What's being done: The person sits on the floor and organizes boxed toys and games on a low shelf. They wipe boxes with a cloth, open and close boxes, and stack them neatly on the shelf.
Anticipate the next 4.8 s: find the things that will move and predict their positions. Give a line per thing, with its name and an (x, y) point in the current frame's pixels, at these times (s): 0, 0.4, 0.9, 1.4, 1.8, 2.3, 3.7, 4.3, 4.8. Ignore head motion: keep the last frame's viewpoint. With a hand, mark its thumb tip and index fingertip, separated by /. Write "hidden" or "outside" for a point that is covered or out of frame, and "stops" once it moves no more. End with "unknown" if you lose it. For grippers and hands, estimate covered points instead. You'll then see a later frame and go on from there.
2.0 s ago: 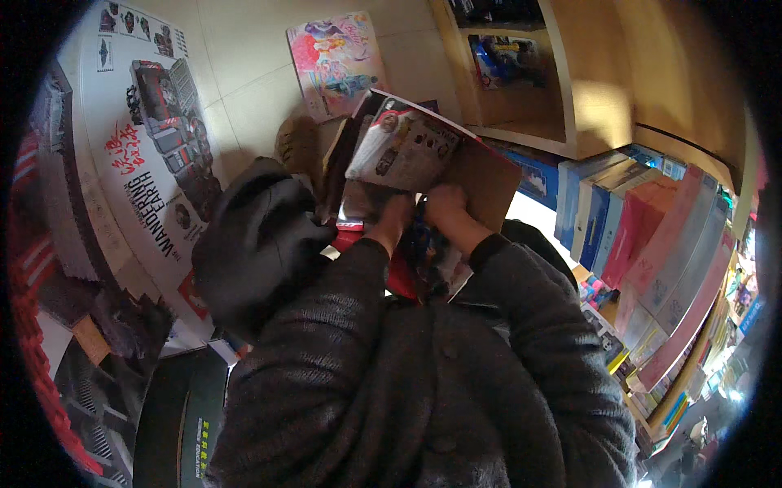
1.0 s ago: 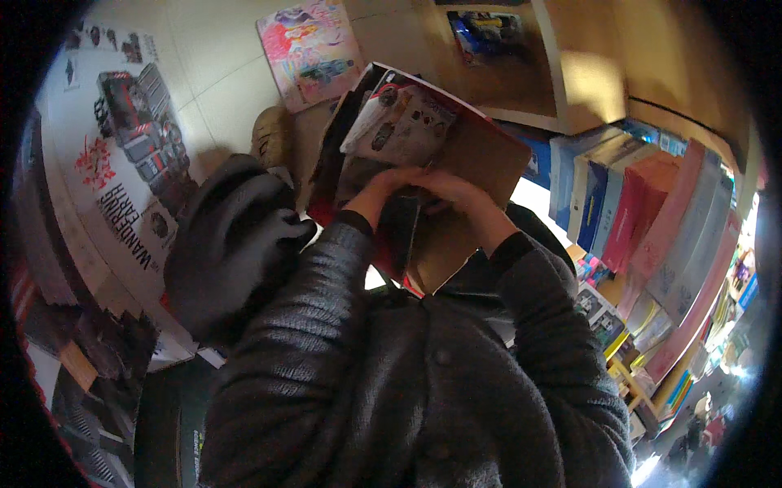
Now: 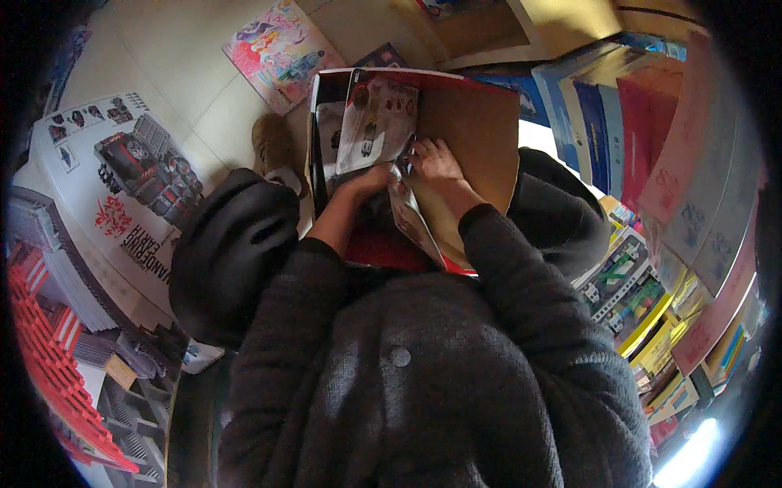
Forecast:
red and white cardboard display box: (415, 168) (412, 167) (410, 171) (410, 170) (390, 163) (394, 166) (359, 177) stops
blue toy gun blister pack: (413, 220) (405, 228) (401, 232) (404, 237) (384, 212) (393, 207) hidden hidden hidden
left hand: (401, 180)/(404, 163) (389, 195)/(396, 192) (380, 200)/(384, 196) (371, 209)/(379, 197) (371, 216)/(366, 217) (339, 194)/(321, 189) (370, 190)/(366, 183) (362, 179)/(358, 171) (362, 177)/(360, 169)
right hand: (417, 167)/(411, 157) (414, 173)/(409, 164) (410, 192)/(395, 179) (404, 189)/(396, 177) (413, 187)/(411, 189) (463, 177)/(461, 169) (422, 164)/(417, 166) (424, 163)/(419, 167) (431, 162)/(425, 164)

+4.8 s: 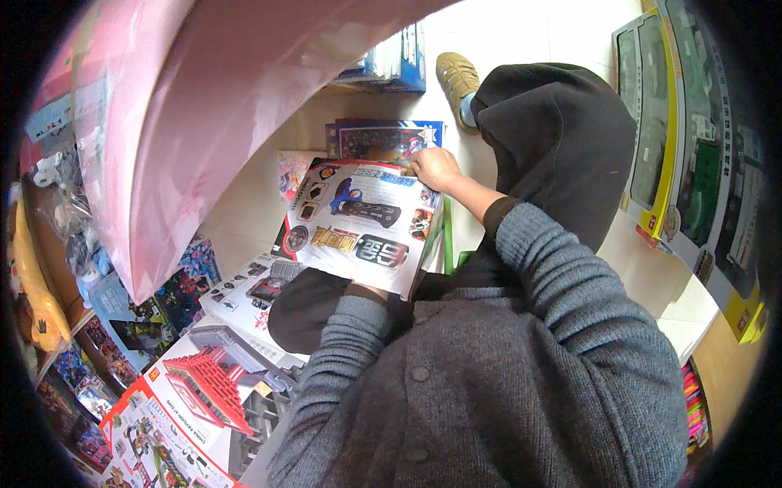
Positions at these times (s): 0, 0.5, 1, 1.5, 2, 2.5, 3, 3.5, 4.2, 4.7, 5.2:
red and white cardboard display box: (359, 223) (341, 220) (263, 308) (288, 275) (291, 270) (296, 248) (265, 314) stops
blue toy gun blister pack: hidden hidden (397, 244) (397, 244) (397, 244) (413, 239) (391, 246) (383, 258) (254, 325) (207, 326) (202, 318)
grey-green cleaning cloth: hidden hidden (331, 269) (331, 269) (331, 269) (331, 269) (332, 275) (301, 304) (234, 376) (234, 369) (234, 364)
left hand: (390, 215)/(390, 210) (386, 207)/(386, 200) (391, 163)/(391, 156) (393, 156)/(384, 141) (394, 164)/(396, 160) (407, 170)/(409, 168) (399, 172)/(400, 166) (389, 175)/(390, 157) (291, 244)/(302, 220) (239, 277)/(243, 263) (246, 272)/(245, 259)
right hand: (416, 164)/(419, 168) (383, 285)/(376, 279) (424, 160)/(411, 148) (416, 159)/(402, 157) (420, 156)/(404, 151) (414, 131)/(419, 125) (397, 172)/(416, 171) (407, 171)/(424, 167) (361, 106)/(365, 126) (260, 211)/(250, 166) (231, 152)/(240, 141)

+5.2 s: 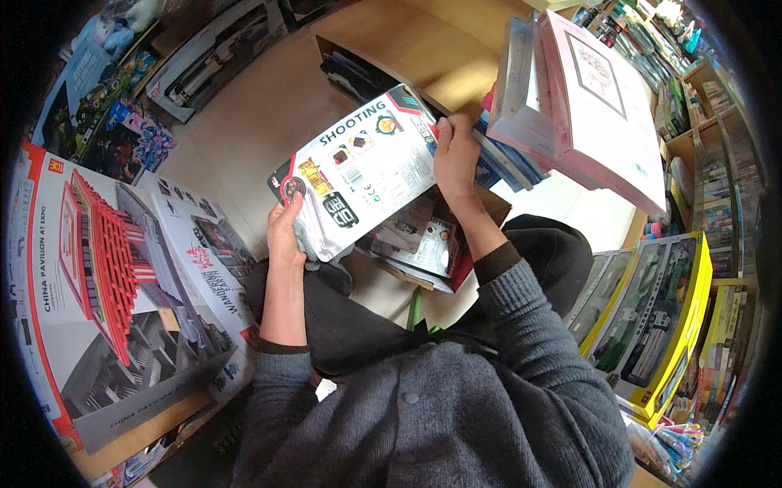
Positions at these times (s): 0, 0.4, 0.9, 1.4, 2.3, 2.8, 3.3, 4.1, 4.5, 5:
blue toy gun blister pack: (357, 171) (332, 162) (357, 166) (364, 182) (358, 185) (377, 177) (389, 131) (425, 124) stops
blue toy gun blister pack: (403, 232) (403, 232) (403, 232) (403, 232) (403, 232) (403, 232) (403, 232) (393, 217) (396, 220) (411, 203)
grey-green cleaning cloth: (305, 250) (327, 240) (283, 234) (289, 241) (302, 255) (265, 241) (211, 202) (254, 207) (266, 222) (313, 240)
left hand: (296, 193)/(304, 183) (271, 197)/(278, 185) (277, 194)/(288, 181) (295, 200)/(302, 187) (300, 192)/(311, 187) (288, 180)/(300, 174) (293, 192)/(303, 185) (280, 190)/(287, 182) (309, 175)/(316, 170) (366, 214)/(356, 194)
right hand: (440, 122)/(450, 126) (472, 145)/(466, 149) (465, 175)/(462, 173) (449, 159)/(447, 156) (439, 176)/(437, 146) (422, 201)/(419, 210) (417, 141)/(407, 141) (422, 232)/(416, 210) (431, 232)/(414, 217) (456, 201)/(454, 193)

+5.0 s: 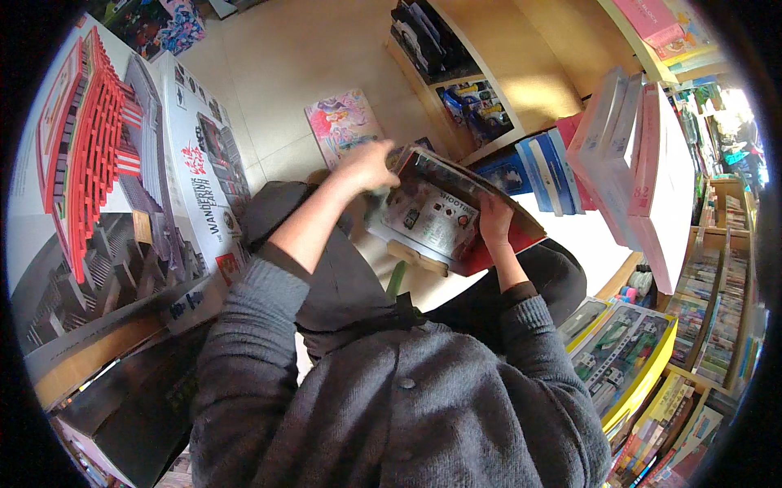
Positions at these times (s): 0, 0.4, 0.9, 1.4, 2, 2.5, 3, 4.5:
red and white cardboard display box: (455, 213) (449, 223) (452, 219) (453, 223) (420, 230) (423, 193) (420, 197) (420, 218)
blue toy gun blister pack: (442, 181) (428, 191) (450, 220) (460, 225) (474, 206) (451, 118) (474, 98) hidden
red toy gun blister pack: (428, 220) (428, 220) (428, 220) (428, 220) (428, 220) (428, 220) (428, 220) (427, 121)
grey-green cleaning cloth: (381, 189) (366, 187) (350, 185) hidden hidden (354, 141) (339, 186) (355, 130)
left hand: (393, 173)/(388, 149) (400, 170)/(397, 166) (390, 161)/(389, 156) (387, 165)/(384, 161) (375, 152)/(375, 149) (364, 161)/(361, 160) (369, 159)/(367, 157) (376, 90)/(390, 90)
right hand: (482, 195)/(482, 187) (438, 200)/(439, 190) (477, 243)/(475, 240) (484, 253)/(491, 253) (537, 209)/(529, 203) (474, 136)/(470, 134) (472, 122)/(458, 116) (493, 156)/(502, 139)

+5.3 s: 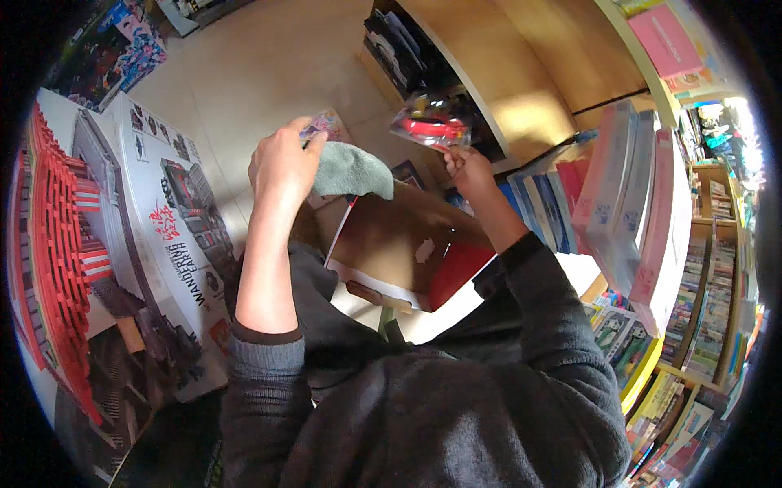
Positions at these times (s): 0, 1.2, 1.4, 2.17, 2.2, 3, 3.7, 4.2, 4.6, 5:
red and white cardboard display box: (409, 244) (349, 87) (283, 65) (209, 73) stops
red toy gun blister pack: (431, 124) hidden hidden (447, 103) stops
grey-green cleaning cloth: (351, 171) (225, 152) (220, 143) (301, 146) (302, 144) (403, 215) (406, 177) (445, 265) (484, 207) (550, 116)
left hand: (320, 135)/(304, 122) (180, 126)/(181, 111) (182, 119)/(183, 105) (281, 122)/(281, 106) (284, 120)/(285, 105) (429, 278)/(439, 265) (368, 187)/(362, 166) (378, 203)/(374, 179) (431, 224)/(431, 197) (410, 217)/(411, 185)
right hand: (457, 144)/(451, 142) (410, 74)/(419, 65) (347, 56)/(347, 51) (400, 176)/(406, 166) (398, 175)/(404, 167) (419, 206)/(409, 199) (391, 179)/(394, 162) (447, 264)/(448, 259) (483, 215)/(493, 198) (521, 99)/(557, 108)

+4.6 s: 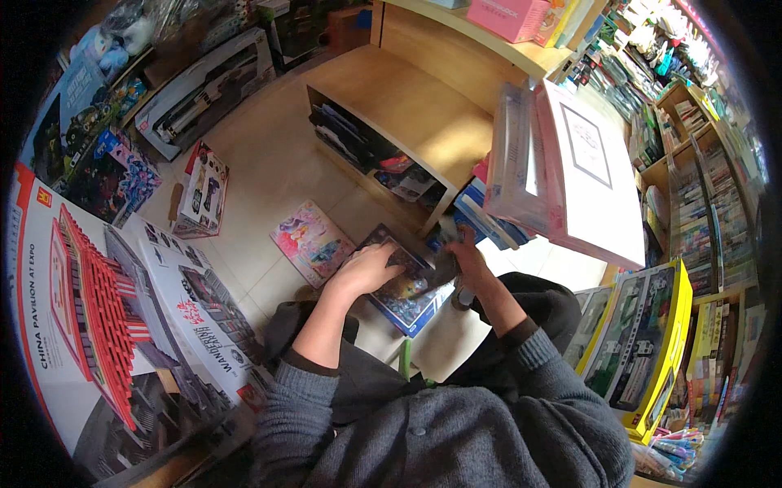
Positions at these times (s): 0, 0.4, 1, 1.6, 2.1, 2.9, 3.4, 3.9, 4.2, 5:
grey-green cleaning cloth: (447, 238) (454, 124) (473, 132) (408, 90) (364, 50) (432, 110) (344, 181) (387, 304) (387, 269) (433, 353)
left hand: (396, 265)/(391, 244) (373, 264)/(369, 240) (346, 284)/(343, 250) (346, 257)/(330, 231) (295, 217)/(276, 206) (335, 239)/(305, 217) (324, 199)/(303, 183) (296, 219)/(279, 209) (309, 214)/(290, 199) (412, 191)/(412, 182)
right hand: (447, 245)/(454, 228) (444, 133)/(477, 125) (490, 121)/(515, 134) (413, 77)/(429, 75) (359, 50)/(367, 44) (428, 115)/(449, 110) (373, 182)/(366, 165) (391, 301)/(383, 298) (408, 240)/(394, 226) (556, 266)/(542, 260)

